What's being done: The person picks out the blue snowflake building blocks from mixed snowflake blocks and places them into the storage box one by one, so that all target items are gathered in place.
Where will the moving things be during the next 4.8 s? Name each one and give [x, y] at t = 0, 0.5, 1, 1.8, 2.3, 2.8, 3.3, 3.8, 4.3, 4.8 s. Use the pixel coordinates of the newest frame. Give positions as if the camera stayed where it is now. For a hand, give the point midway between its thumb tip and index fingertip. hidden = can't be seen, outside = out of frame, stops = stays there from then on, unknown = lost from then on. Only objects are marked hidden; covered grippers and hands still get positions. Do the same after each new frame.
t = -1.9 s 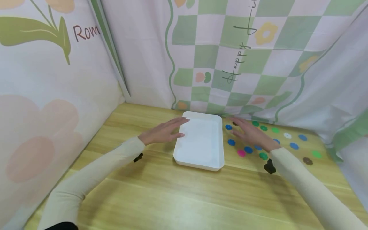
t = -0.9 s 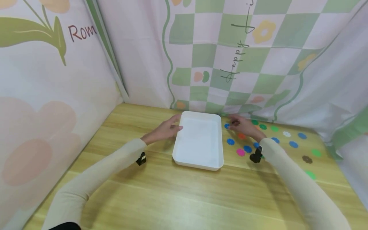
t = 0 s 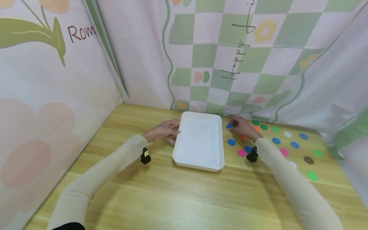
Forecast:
blue snowflake block: [229, 127] [227, 124] [221, 117] [200, 120] [190, 123] stops
right hand: [236, 127] [236, 121] [231, 114] [211, 120] [201, 122] [200, 121] [205, 118] [224, 114] [244, 115] [252, 118]

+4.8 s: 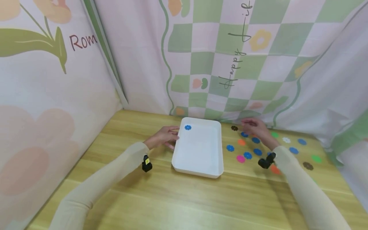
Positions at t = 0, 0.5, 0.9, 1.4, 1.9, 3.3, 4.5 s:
blue snowflake block: [244, 134] [244, 134] [244, 134] [244, 134] [244, 134] [230, 124] [198, 127]
right hand: [250, 123] [253, 128] [252, 133] [252, 134] [252, 135] [241, 122] [209, 125]

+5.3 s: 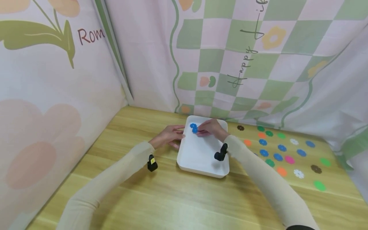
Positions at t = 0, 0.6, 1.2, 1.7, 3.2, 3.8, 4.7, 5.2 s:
right hand: [206, 128] [202, 131] [206, 128] [216, 123] [246, 141] [244, 145] stops

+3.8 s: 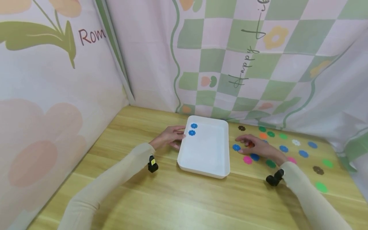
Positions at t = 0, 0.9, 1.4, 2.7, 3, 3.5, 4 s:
blue snowflake block: [236, 148] [236, 147] [237, 147] [221, 127] [212, 128] [195, 137] [191, 140]
right hand: [245, 146] [246, 147] [245, 147] [232, 126] [223, 128] [206, 135] [202, 138]

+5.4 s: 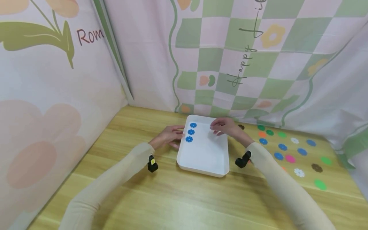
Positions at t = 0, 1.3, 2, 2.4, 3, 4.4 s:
blue snowflake block: [254, 155] [254, 155] [254, 155] [254, 155] [255, 155] [210, 136]
right hand: [219, 127] [262, 148] [262, 154] [262, 155] [263, 153] [221, 134]

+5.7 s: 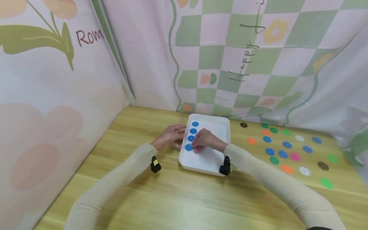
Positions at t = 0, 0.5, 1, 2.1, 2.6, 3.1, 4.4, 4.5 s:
right hand: [199, 145] [207, 138] [220, 129] [259, 126] [272, 129] [273, 138] stops

